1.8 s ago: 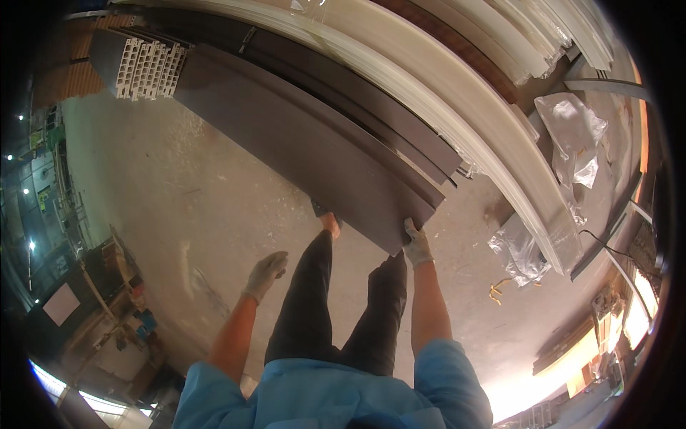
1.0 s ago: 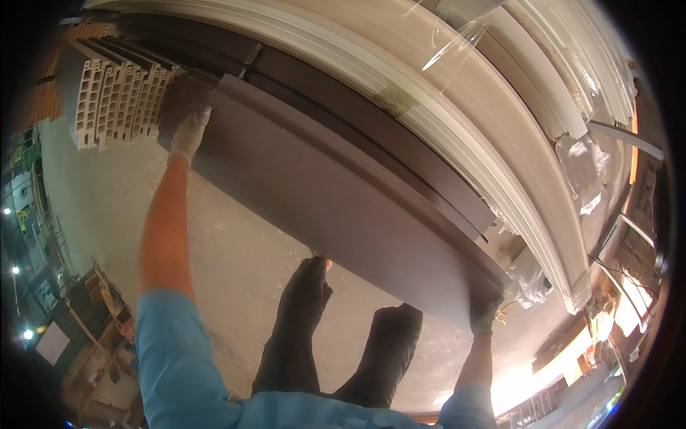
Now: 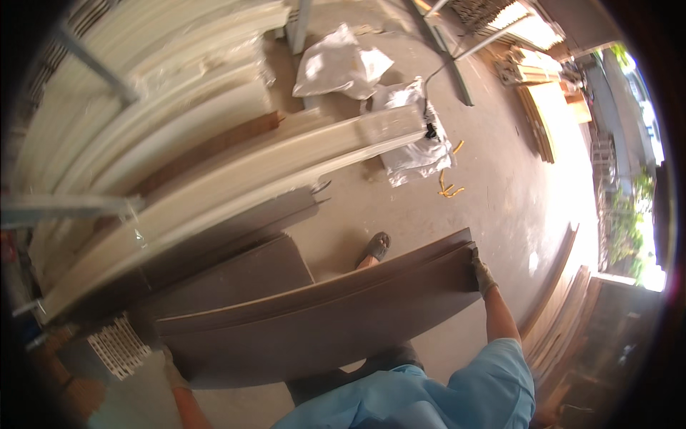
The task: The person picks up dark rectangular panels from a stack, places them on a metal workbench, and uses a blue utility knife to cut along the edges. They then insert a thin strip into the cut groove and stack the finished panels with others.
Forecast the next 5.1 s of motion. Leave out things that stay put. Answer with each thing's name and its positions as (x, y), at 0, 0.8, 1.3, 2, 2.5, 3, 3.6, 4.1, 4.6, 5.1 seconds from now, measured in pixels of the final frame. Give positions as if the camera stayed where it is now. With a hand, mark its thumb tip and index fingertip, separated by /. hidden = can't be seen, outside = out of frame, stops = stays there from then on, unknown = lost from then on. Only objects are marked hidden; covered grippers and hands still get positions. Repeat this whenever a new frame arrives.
dark brown hollow-core panel: (332, 320) (492, 220) (505, 142) (507, 76) outside outside outside outside outside outside
left hand: (166, 345)/(169, 347) (340, 66)/(310, 87) (460, 28)/(439, 26) outside outside outside outside outside outside (422, 70)/(410, 77)
right hand: (476, 250)/(466, 262) (544, 293)/(528, 300) (548, 286)/(531, 290) (550, 235)/(532, 226) (518, 142)/(496, 135) (520, 124)/(498, 124) (512, 37)/(490, 34) outside outside (512, 159)/(510, 165)

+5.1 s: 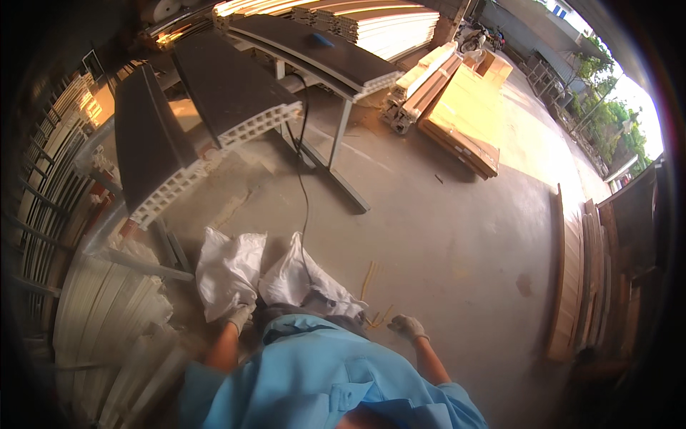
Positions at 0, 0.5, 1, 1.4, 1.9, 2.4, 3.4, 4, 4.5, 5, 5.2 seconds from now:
long thin black rubber strip: (300, 177) (300, 177) (300, 177) (296, 158) (334, 139) (337, 129) (317, 112) (333, 85) (343, 91) (315, 76) (334, 91)
blue utility knife: (323, 40) (323, 40) (323, 40) (323, 40) (323, 40) (323, 40) (321, 27) (363, 20) (358, 20) (336, 17) (335, 22)
left hand: (256, 304)/(254, 309) (313, 256)/(311, 262) (303, 119)/(295, 123) (299, 104)/(302, 110) (390, 160)/(388, 156) (361, 74)/(364, 76) (394, 41)/(378, 44) (389, 56)/(385, 55) (410, 52)/(403, 50) (345, 61)/(333, 54) (326, 66)/(309, 62)
right hand: (387, 324)/(393, 323) (425, 323)/(423, 325) (458, 305)/(455, 309) (475, 224)/(473, 230) (355, 75)/(338, 94) (404, 101)/(392, 107) (323, 32)/(313, 29) (354, 14)/(347, 16) (349, 14)/(343, 19) (328, 17)/(326, 20) (330, 25)/(327, 27)

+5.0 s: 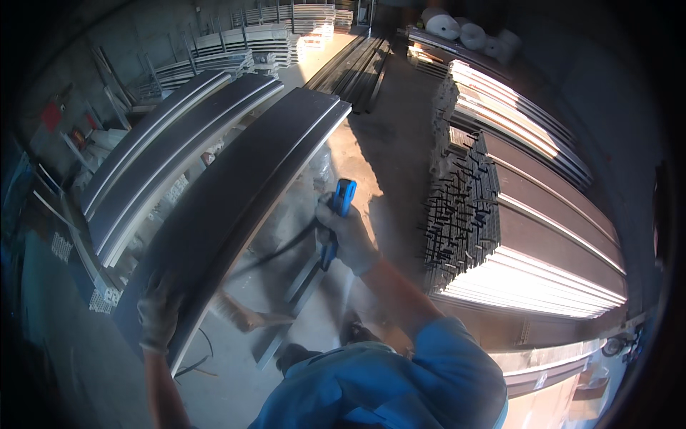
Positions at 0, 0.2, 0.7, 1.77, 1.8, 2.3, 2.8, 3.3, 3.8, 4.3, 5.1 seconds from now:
long thin black rubber strip: (268, 257) (273, 286) (295, 273) (322, 158) (323, 155) (310, 148) (303, 149) (306, 145) (313, 135) (319, 131) (320, 133)
blue utility knife: (337, 220) (353, 224) (349, 207) (362, 111) (363, 109) (353, 104) stops
left hand: (178, 295)/(173, 272) (201, 271)/(182, 245) (288, 158)/(275, 137) (325, 152)/(321, 140) (324, 150)/(321, 140) (315, 142)/(316, 133) (312, 139)/(313, 130) (324, 123)/(321, 108) (335, 114)/(329, 100) stops
right hand: (315, 206)/(319, 205) (330, 221)/(335, 219) (330, 211)/(332, 212) (349, 107)/(350, 110) (349, 105)/(350, 109) (338, 103)/(342, 106) (332, 105)/(335, 109) (331, 106)/(335, 108) (336, 103)/(338, 106) stops

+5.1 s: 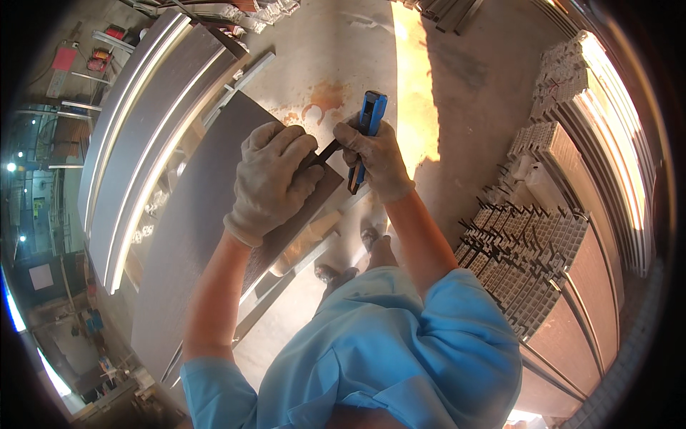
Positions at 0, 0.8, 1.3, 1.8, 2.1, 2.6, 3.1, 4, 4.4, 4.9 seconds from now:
long thin black rubber strip: (302, 174) (311, 164) (313, 157) (287, 192) (234, 265) (218, 296) (222, 280) (223, 286) (227, 294) (225, 298)
blue utility knife: (367, 139) (353, 119) (362, 121) (407, 164) (386, 177) (362, 218) (381, 213) (333, 200) (350, 157) (304, 215)
left hand: (312, 170)/(310, 143) (314, 168)/(314, 145) (311, 161)/(314, 142) (288, 195)/(283, 171) (213, 307)/(206, 299) (210, 317)/(202, 315) (200, 311)/(197, 312) (212, 315)/(204, 313) (217, 317)/(208, 314) (216, 317)/(213, 314)
right hand: (334, 125)/(341, 133) (320, 116)/(327, 122) (329, 121)/(335, 122) (405, 167)/(403, 152) (383, 184)/(388, 165) (356, 224)/(367, 200) (368, 204)/(374, 179) (331, 214)/(346, 193) (354, 171)/(363, 158) (303, 226)/(317, 212)

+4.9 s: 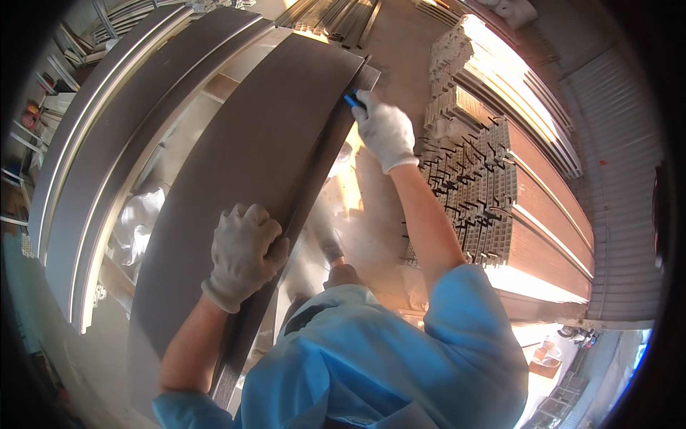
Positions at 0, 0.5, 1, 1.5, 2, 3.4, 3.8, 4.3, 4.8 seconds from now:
long thin black rubber strip: (295, 198) (293, 187) (294, 198) (262, 254) (239, 282) (221, 357) (209, 389) (200, 404) (201, 406)
blue utility knife: (355, 104) (349, 106) (353, 101) (319, 158) (317, 157) (274, 255) (239, 336) (246, 335) (245, 337)
left hand: (280, 242)/(273, 241) (276, 245)/(269, 239) (280, 238)/(271, 234) (255, 296)/(246, 287) (209, 390)/(205, 393) (218, 380)/(209, 380) (208, 413)/(202, 402) (191, 428)/(190, 424) (188, 426)/(196, 419)
right hand: (358, 110)/(362, 102) (358, 114)/(361, 106) (353, 106)/(360, 99) (321, 167)/(325, 147) (322, 164)/(328, 153) (275, 266)/(283, 244) (242, 345)/(245, 327) (245, 345)/(252, 324) (244, 346)/(253, 331)

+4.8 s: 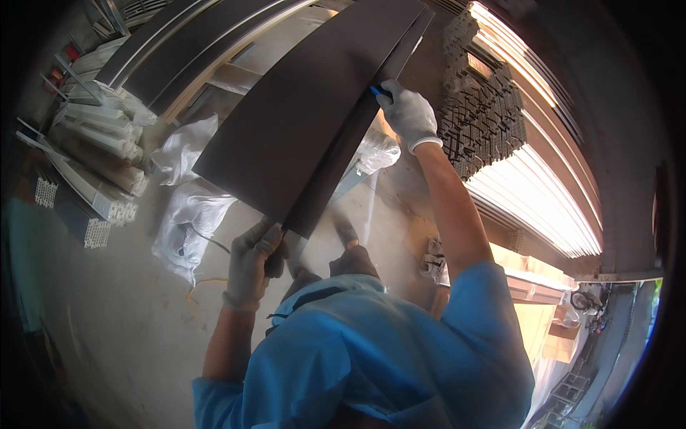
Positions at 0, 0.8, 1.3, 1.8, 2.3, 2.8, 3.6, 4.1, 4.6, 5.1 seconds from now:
long thin black rubber strip: (322, 166) (323, 162) (323, 158) (322, 161) (317, 178) (309, 188) (312, 186) (304, 194) (294, 212) (297, 209)
blue utility knife: (381, 93) (322, 197) (389, 100) (379, 94) (335, 206) (312, 229) (330, 236) (261, 261) (266, 274) (305, 272)
left hand: (277, 230)/(288, 224) (283, 222)/(282, 238) (283, 245)/(275, 241) (283, 247)/(280, 251) (277, 233)/(276, 231) (289, 239)/(285, 233) (269, 250)/(270, 230) (253, 282)/(259, 248) (248, 271)/(259, 252) (250, 269)/(259, 255)
right hand: (381, 98)/(386, 92) (325, 211)/(329, 184) (386, 106)/(393, 92) (379, 100)/(383, 94) (330, 213)/(336, 189) (314, 234)/(321, 210) (321, 255)/(337, 218) (298, 268)/(310, 246) (283, 303)/(273, 287) (320, 300)/(318, 288)

